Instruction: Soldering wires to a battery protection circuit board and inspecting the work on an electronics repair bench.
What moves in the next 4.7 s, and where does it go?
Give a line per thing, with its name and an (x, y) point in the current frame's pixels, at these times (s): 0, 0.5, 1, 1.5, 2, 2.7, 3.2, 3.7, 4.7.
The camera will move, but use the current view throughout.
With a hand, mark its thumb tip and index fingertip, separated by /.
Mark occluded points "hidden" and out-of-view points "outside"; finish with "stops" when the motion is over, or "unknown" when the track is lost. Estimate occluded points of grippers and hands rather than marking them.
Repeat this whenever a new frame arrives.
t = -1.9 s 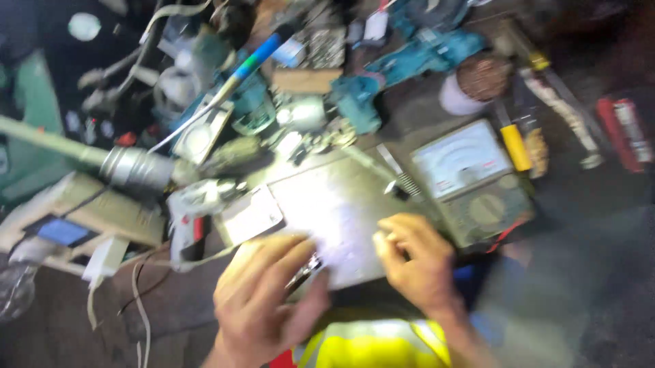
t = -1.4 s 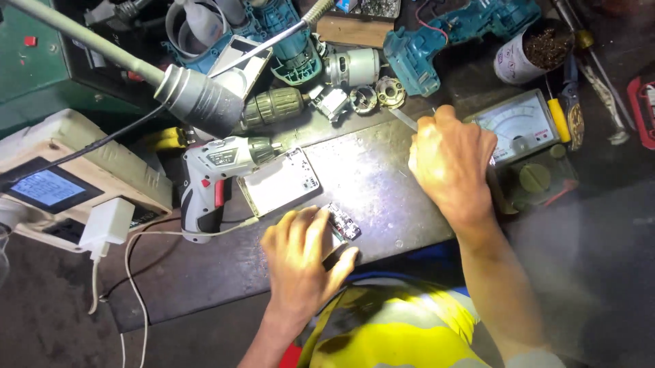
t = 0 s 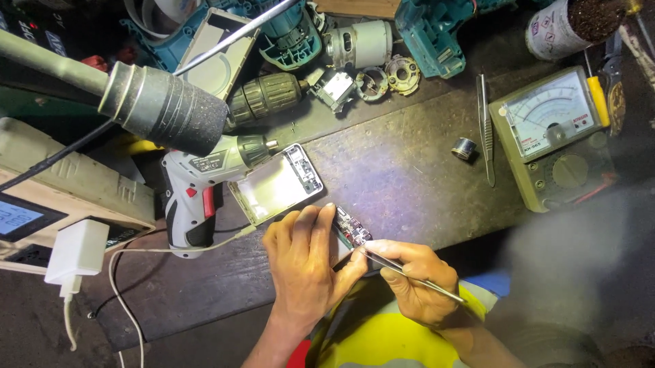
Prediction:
silver battery with attached circuit board: (342, 237) (341, 238) (339, 238) (332, 242) (318, 241) (318, 241) (318, 241) (313, 239) (323, 246)
smooth pointed metal tweezers: (414, 277) (394, 275) (404, 251) (417, 240) (395, 271) (383, 273) (390, 269) (389, 240) (404, 289)
left hand: (364, 247)/(330, 210) (363, 244)/(327, 209) (361, 251)/(329, 219) (336, 262)/(327, 229) (366, 270)/(341, 270) (358, 263)/(341, 267) (356, 262)/(341, 268) (361, 259)/(335, 268) (365, 271)/(349, 278)
right hand: (391, 273)/(400, 278) (377, 272)/(400, 278) (389, 258)/(406, 266) (396, 255)/(410, 246) (378, 272)/(391, 272) (371, 273)/(386, 269) (376, 271)/(393, 265) (385, 241)/(396, 225) (396, 271)/(408, 262)

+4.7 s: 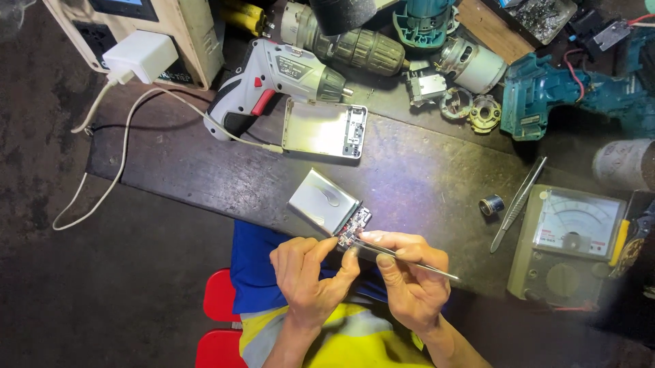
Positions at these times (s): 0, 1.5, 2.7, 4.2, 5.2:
smooth pointed metal tweezers: (405, 259) (381, 266) (387, 262) (381, 267) (382, 266)
right hand: (383, 259)/(400, 256) (357, 259)/(369, 260) (363, 255)/(375, 258) stops

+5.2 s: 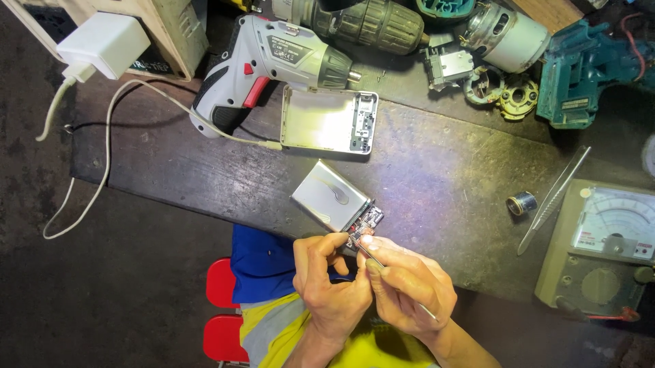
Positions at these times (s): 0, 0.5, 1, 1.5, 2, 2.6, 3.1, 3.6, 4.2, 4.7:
right hand: (366, 266)/(386, 274) (369, 263)/(387, 271) (369, 261)/(389, 270) (366, 263)/(389, 273) (366, 267)/(386, 279) (365, 274)/(382, 283) (367, 276)/(384, 283) (370, 276)/(382, 280) (376, 274)/(379, 273) (386, 280)/(383, 272)

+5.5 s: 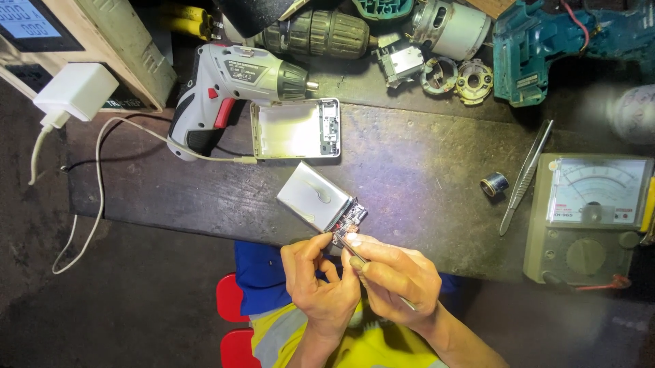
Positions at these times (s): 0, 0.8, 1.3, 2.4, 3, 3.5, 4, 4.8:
right hand: (358, 267)/(361, 265) (360, 267)/(363, 267) (355, 264)/(367, 268) (355, 265)/(367, 267) (351, 257)/(370, 263) (352, 254)/(371, 261) (366, 272)/(361, 268) (369, 266)/(365, 268)

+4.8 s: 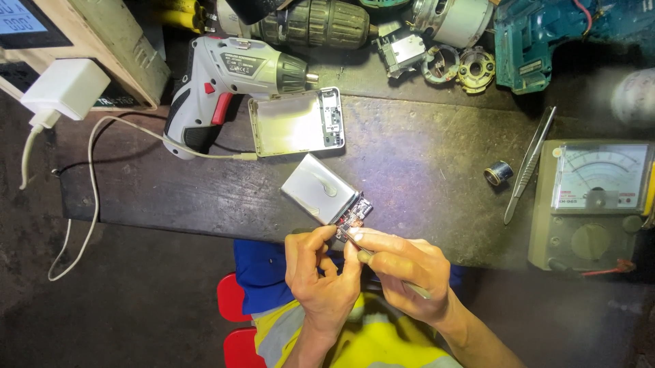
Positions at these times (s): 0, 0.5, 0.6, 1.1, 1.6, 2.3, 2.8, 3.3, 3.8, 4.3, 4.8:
silver battery with attached circuit board: (325, 193) (325, 194) (325, 194) (324, 193) (325, 193) (325, 193) (325, 193) (325, 196) (337, 210) (334, 223) (332, 233)
smooth pointed metal tweezers: (385, 266) (386, 263) (387, 262) (386, 263) (387, 263) (387, 264) (387, 264) (437, 244) (440, 240) (448, 179) (463, 161)
open white power bank case: (297, 123) (297, 123) (297, 123) (297, 123) (297, 123) (297, 123) (297, 123) (297, 123) (297, 123) (287, 137) (287, 137)
left hand: (342, 238)/(335, 231) (342, 238)/(335, 230) (343, 237)/(335, 230) (343, 238)/(334, 229) (342, 238)/(335, 230) (344, 238)/(333, 229) (343, 238)/(334, 229) (350, 244)/(331, 235) (295, 227)/(337, 180) (334, 252)/(306, 204) (338, 247)/(309, 210)
right hand: (374, 261)/(370, 262) (375, 257)/(372, 262) (374, 257)/(371, 262) (376, 259)/(371, 262) (379, 259)/(371, 262) (379, 260)/(371, 262) (378, 259)/(372, 262) (419, 245)/(437, 234) (421, 246)/(416, 234) (438, 185)/(454, 153) (386, 220)/(394, 211)

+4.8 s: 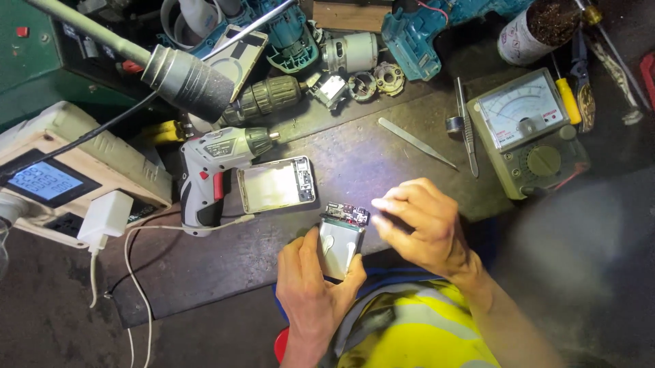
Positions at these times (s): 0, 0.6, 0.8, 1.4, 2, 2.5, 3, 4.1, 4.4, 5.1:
silver battery with attached circuit board: (340, 241) (345, 236) (348, 234) (368, 229) (377, 227) (376, 226) (374, 224) (378, 228) (377, 228) (379, 223)
left hand: (350, 251)/(314, 230) (349, 250)/(321, 224) (349, 248)/(324, 224) (375, 246)/(359, 238) (381, 243)/(374, 229) (378, 242)/(377, 227) (373, 240)/(362, 228) (343, 232)/(347, 232) (342, 233)/(349, 230) (348, 229)/(351, 224)
right hand: (374, 212)/(376, 202) (370, 218)/(376, 203) (378, 217)/(381, 202) (399, 227)/(396, 192) (396, 236)/(393, 218) (397, 228)/(393, 212) (392, 227)/(391, 216) (395, 227)/(388, 214) (394, 227)/(387, 214) (386, 231)/(377, 200)

